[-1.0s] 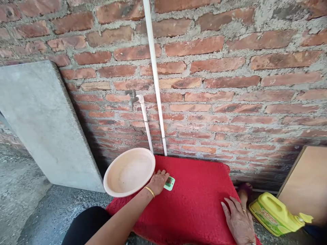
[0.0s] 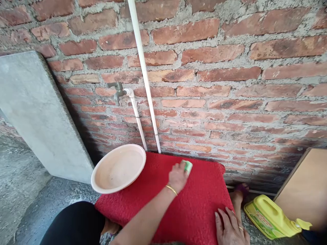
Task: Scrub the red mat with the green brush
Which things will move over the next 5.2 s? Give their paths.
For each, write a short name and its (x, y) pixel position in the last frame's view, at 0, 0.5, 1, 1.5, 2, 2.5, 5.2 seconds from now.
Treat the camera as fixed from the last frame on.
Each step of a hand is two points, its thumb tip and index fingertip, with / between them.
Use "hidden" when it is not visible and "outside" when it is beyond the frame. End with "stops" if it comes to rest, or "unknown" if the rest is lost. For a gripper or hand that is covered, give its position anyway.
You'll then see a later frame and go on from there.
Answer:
green scrub brush: (186, 167) (189, 166) (174, 170) (186, 179) (167, 179) (197, 201) (186, 192)
left hand: (186, 173)/(185, 164) (189, 171)/(189, 165) (173, 177)/(174, 168) (186, 188)/(186, 177) (165, 186)/(166, 176) (196, 211)/(195, 195) (186, 200)/(185, 188)
right hand: (219, 217)/(220, 208) (218, 216)/(220, 208) (220, 217)/(220, 209) (223, 217)/(226, 211) (226, 218)/(226, 212) (226, 219)/(224, 213) unknown

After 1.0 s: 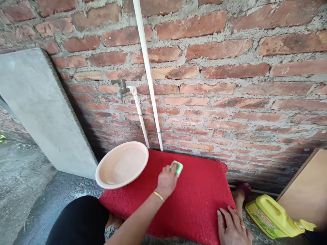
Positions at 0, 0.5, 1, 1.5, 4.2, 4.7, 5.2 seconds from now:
green scrub brush: (176, 168) (188, 177) (169, 177) (199, 198) (188, 190) (178, 171) (157, 160)
left hand: (176, 174)/(176, 166) (188, 185)/(188, 175) (167, 183)/(168, 174) (198, 209)/(197, 193) (188, 198)/(188, 185) (178, 179)/(177, 170) (159, 164)/(158, 158)
right hand: (222, 215)/(222, 207) (225, 215)/(228, 209) (228, 217)/(228, 210) (228, 217)/(226, 211) unknown

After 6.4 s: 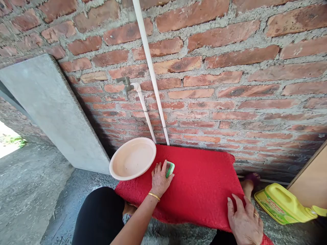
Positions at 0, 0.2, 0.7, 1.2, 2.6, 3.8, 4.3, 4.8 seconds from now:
green scrub brush: (169, 169) (169, 168) (168, 170) (177, 173) (165, 149) (216, 185) (168, 154) (220, 174)
left hand: (170, 174)/(166, 162) (169, 175)/(171, 165) (169, 176)/(170, 166) (177, 180)/(178, 169) (167, 151)/(165, 146) (217, 194)/(218, 182) (169, 157)/(168, 151) (223, 181)/(223, 173)

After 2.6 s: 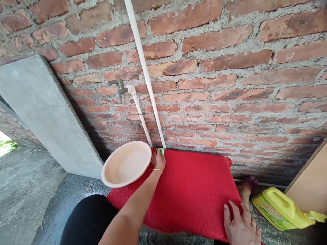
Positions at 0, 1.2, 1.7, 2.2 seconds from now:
green scrub brush: (160, 152) (212, 190) (163, 158) (217, 179)
left hand: (162, 155)/(161, 150) (213, 200)/(214, 188) (164, 161)/(164, 154) (219, 187)/(219, 177)

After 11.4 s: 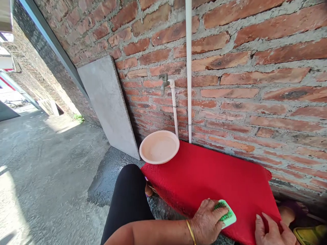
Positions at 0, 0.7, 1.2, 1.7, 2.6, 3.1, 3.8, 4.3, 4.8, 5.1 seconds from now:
green scrub brush: (224, 213) (225, 206) (227, 205) (181, 165) (227, 189) (173, 172) (188, 171) (241, 215) (241, 205) (240, 202)
left hand: (223, 220)/(227, 206) (223, 214)/(227, 202) (226, 214)/(230, 200) (181, 170)/(184, 162) (228, 198)/(230, 188) (173, 176)/(176, 168) (188, 177)/(191, 169) (240, 226)/(245, 215) (243, 218)/(247, 206) (237, 210)/(243, 201)

